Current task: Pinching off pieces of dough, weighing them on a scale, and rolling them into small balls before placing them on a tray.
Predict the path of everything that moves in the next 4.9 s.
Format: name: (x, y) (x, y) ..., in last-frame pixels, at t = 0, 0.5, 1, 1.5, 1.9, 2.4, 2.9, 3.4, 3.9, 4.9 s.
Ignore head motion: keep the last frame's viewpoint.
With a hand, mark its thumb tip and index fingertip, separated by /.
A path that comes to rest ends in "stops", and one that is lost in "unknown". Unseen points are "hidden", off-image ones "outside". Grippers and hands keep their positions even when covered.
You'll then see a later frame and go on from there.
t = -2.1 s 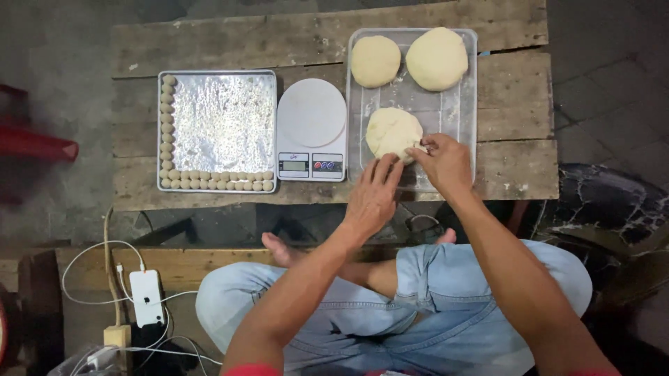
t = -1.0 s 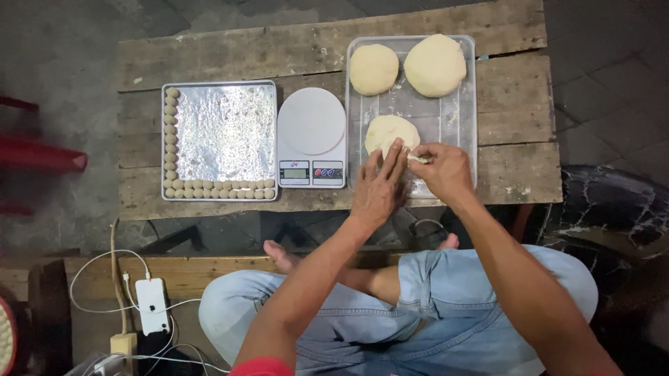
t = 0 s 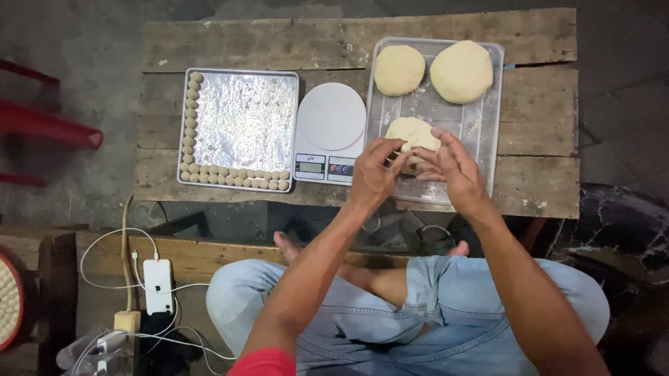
small dough piece: (406, 149) (335, 125) (336, 123) (398, 153) (395, 160) (402, 156) (403, 163) (407, 160) (414, 159) (407, 158)
left hand: (408, 155)/(403, 143) (333, 128)/(325, 120) (328, 126)/(320, 114) (397, 154)/(391, 149) (395, 164)/(387, 148) (403, 162)/(400, 154) (397, 160)/(394, 154) (404, 157)/(402, 155) (408, 164)/(409, 154) (404, 161)/(401, 152)
right hand: (444, 151)/(437, 130) (453, 139)/(450, 132) (435, 147)/(435, 138) (405, 164)/(405, 149) (402, 166)/(406, 155) (405, 164)/(411, 152) (406, 173)/(414, 167) (413, 167)/(416, 156) (417, 164)/(422, 151) (411, 169)/(415, 150)

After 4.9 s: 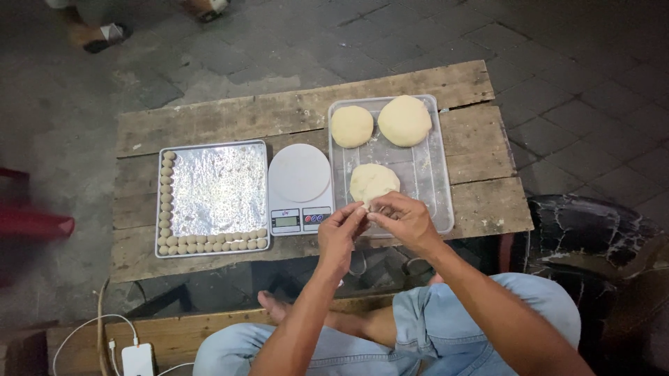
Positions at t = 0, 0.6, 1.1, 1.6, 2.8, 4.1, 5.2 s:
left hand: (365, 212)/(361, 205) (360, 207)/(362, 211) (366, 209)/(368, 213) (362, 209)/(364, 211) (367, 209)/(367, 210) (364, 212)/(369, 202) (345, 213)/(367, 194)
right hand: (372, 219)/(372, 201) (373, 218)/(372, 211) (371, 217)/(369, 210) (374, 218)/(375, 204) (370, 217)/(371, 209) (366, 221)/(372, 189) (344, 286)/(337, 226)

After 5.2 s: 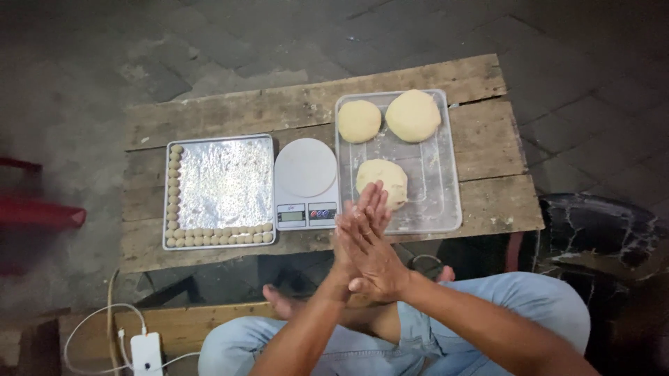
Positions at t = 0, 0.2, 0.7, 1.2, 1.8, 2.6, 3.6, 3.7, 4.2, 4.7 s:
left hand: (352, 208)/(374, 189) (387, 231)/(400, 228) (359, 259)/(363, 204) (353, 253)/(349, 202) (366, 207)/(389, 215) (373, 210)/(388, 202) (350, 211)/(383, 191) (370, 223)/(390, 219) (358, 204)/(386, 192) (367, 214)/(384, 207)
right hand: (350, 281)/(343, 220) (373, 248)/(372, 193) (364, 252)/(365, 193) (365, 235)/(367, 185) outside (345, 291)/(335, 264) (355, 275)/(346, 220) (359, 260)/(352, 205) (362, 250)/(357, 201) (348, 271)/(341, 217)

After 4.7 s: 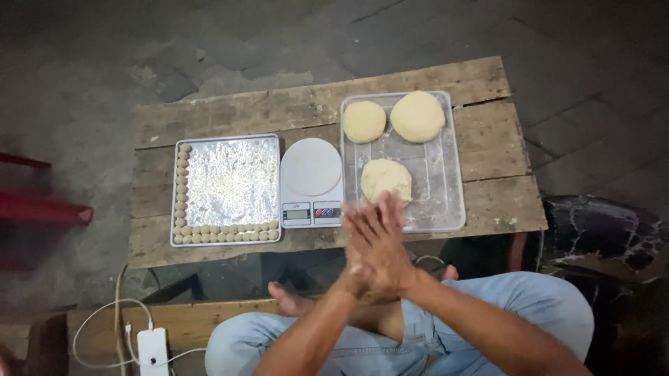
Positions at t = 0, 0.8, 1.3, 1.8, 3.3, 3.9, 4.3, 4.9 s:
left hand: (371, 213)/(387, 206) (402, 264)/(392, 227) (378, 227)/(391, 220) (354, 267)/(347, 205) (369, 215)/(366, 213) (380, 223)/(385, 224) (382, 215)/(382, 218) (361, 201)/(359, 193)
right hand: (352, 268)/(345, 214) (358, 260)/(350, 209) (365, 243)/(365, 191) (364, 247)/(358, 196) (348, 266)/(341, 216) (368, 230)/(367, 186) (373, 218)/(374, 180) (380, 208)/(381, 174)

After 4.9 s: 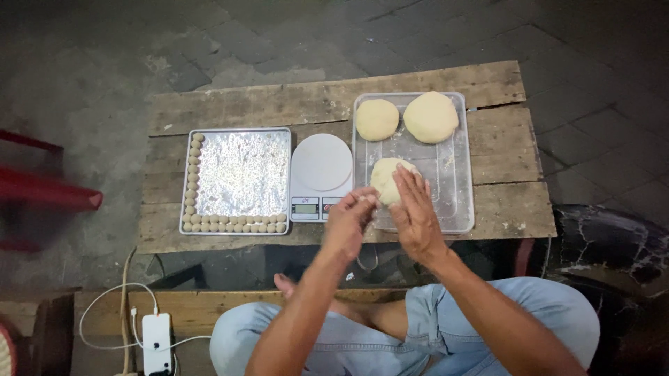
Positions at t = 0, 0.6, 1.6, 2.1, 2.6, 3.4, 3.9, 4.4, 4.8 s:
small dough piece: (371, 198) (223, 179) (264, 214) (272, 214) stops
left hand: (372, 200)/(371, 192) (235, 177)/(230, 169) (263, 215)/(272, 211) (345, 226)/(345, 223) (386, 245)/(384, 245) (384, 251)/(388, 242) (385, 258)/(389, 248) (388, 247)/(388, 246) (389, 245)/(388, 247)
right hand: (392, 208)/(394, 174) (420, 182)/(424, 167) (404, 190)/(405, 179) (405, 191)/(409, 183) (384, 200)/(394, 186) (397, 205)/(399, 195) stops

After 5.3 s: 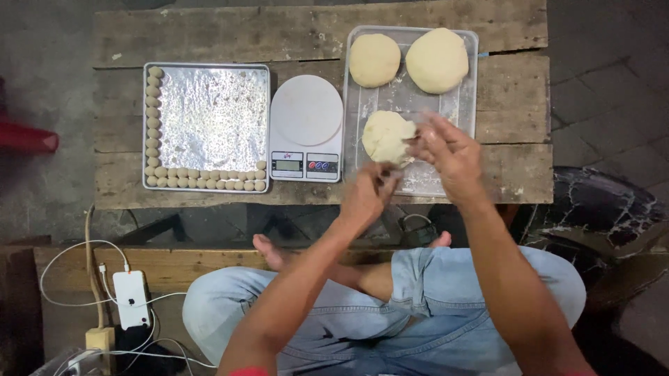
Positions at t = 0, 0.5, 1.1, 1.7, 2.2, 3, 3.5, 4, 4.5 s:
small dough piece: (409, 131) (374, 146) (312, 123) (303, 120) (376, 145) (384, 163) (379, 151) (379, 152) (385, 146)
left hand: (396, 178)/(390, 169) (388, 154)/(369, 140) (313, 128)/(305, 121) (284, 115)/(279, 106) (368, 149)/(368, 139) (384, 169)/(386, 155) (381, 155)/(372, 145) (373, 146)/(374, 153) (383, 155)/(379, 144)
right hand: (429, 136)/(428, 115) (432, 150)/(406, 120) (405, 146)/(415, 123) (409, 143)/(405, 136) (380, 158)/(384, 139) (391, 156)/(391, 158) (384, 161)/(388, 147) (387, 157)/(388, 143) (393, 149)/(393, 144)

